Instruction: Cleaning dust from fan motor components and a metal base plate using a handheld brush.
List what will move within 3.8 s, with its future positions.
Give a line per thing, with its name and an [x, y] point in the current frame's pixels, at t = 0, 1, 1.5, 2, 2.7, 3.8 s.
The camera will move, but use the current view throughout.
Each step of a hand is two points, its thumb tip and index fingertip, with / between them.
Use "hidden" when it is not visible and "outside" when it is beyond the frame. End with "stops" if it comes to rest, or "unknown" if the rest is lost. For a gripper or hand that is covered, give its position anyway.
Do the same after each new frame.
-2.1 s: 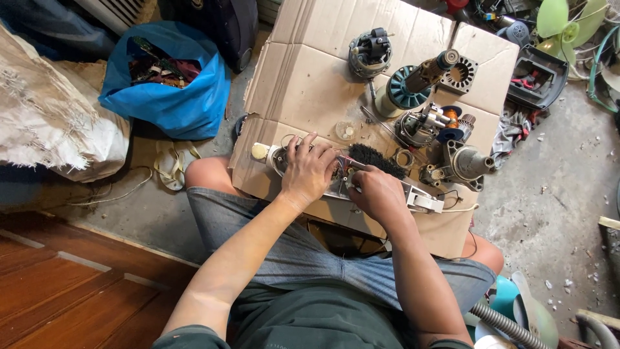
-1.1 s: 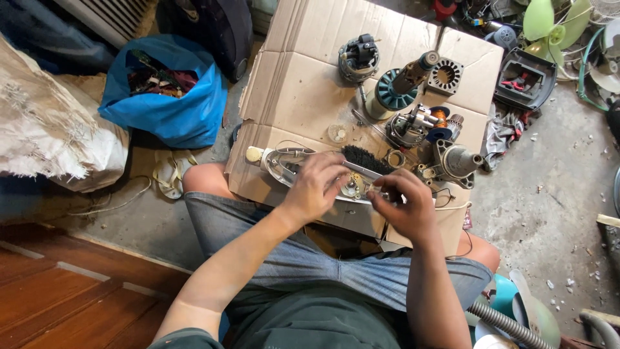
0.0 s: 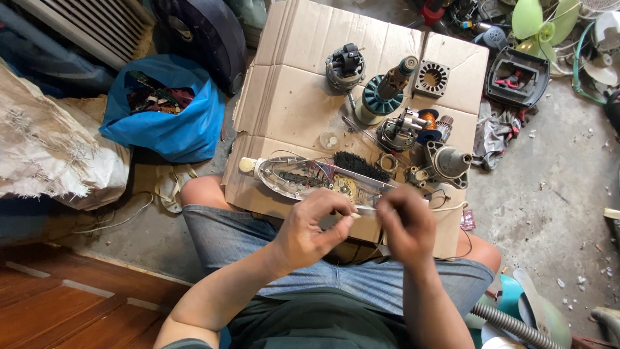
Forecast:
wooden brush with black bristles: [362, 166] [350, 161] [349, 162] [352, 162] [382, 160] [350, 145]
small gear with metal pin: [354, 215] [339, 210] [347, 210] [341, 203] [343, 199] hidden
left hand: [352, 217]/[351, 216] [337, 215]/[331, 217] [351, 219]/[349, 209] [339, 208]/[341, 203] [338, 205]/[340, 200] [329, 210]/[327, 207]
right hand: [378, 205]/[376, 207] [360, 168]/[359, 158] [355, 171]/[357, 162] [361, 164]/[364, 162] [382, 157]/[384, 142] [358, 166]/[365, 146]

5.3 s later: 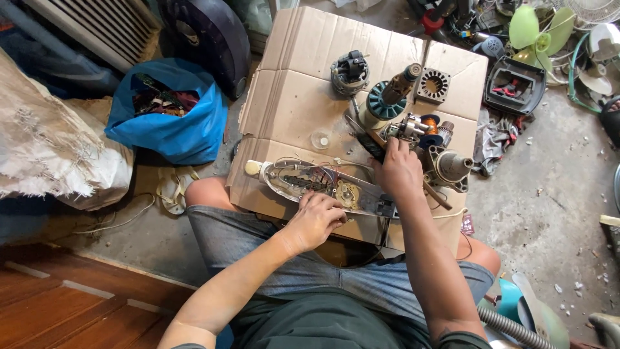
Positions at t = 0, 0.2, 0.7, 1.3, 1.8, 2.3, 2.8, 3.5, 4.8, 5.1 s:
wooden brush with black bristles: [373, 145] [374, 146] [392, 165] [392, 165] [374, 147] [378, 155] [437, 206] [400, 227] [393, 215] [408, 220]
small gear with metal pin: hidden hidden hidden hidden [337, 197] [351, 192] [387, 207] [380, 222] [373, 201] [374, 200]
left hand: [343, 226]/[340, 221] [341, 227]/[339, 221] [342, 227]/[338, 221] [342, 226]/[340, 220] [334, 200]/[336, 192] [348, 191]/[349, 186] [384, 208]/[384, 201] [381, 222]/[380, 216] [371, 205]/[372, 201] [368, 200]/[368, 198]
right hand: [371, 165]/[391, 149] [374, 165]/[392, 144] [344, 164]/[347, 162] [333, 150]/[336, 151] [378, 170]/[395, 155] [383, 175]/[398, 146] [393, 211]/[422, 177] [387, 231]/[423, 214] [380, 236]/[409, 191] [415, 249]/[410, 192]

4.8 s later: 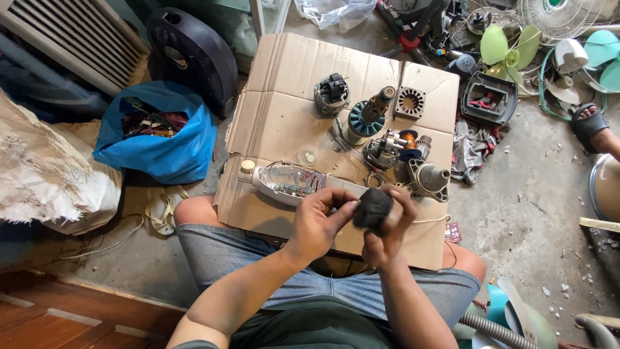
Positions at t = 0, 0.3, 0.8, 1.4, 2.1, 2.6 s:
wooden brush with black bristles: [375, 210] [390, 215] [384, 202] [389, 201] [393, 211] [393, 206]
left hand: [356, 206]/[357, 202] [353, 201]/[353, 199] [359, 215]/[359, 214] [352, 214]/[352, 213] [342, 205]/[341, 203] [342, 202]/[341, 199]
right hand: [366, 236]/[391, 192] [400, 246]/[393, 193] [394, 225]/[387, 182] [390, 220]/[403, 182] [387, 231]/[407, 185] [392, 223]/[409, 183]

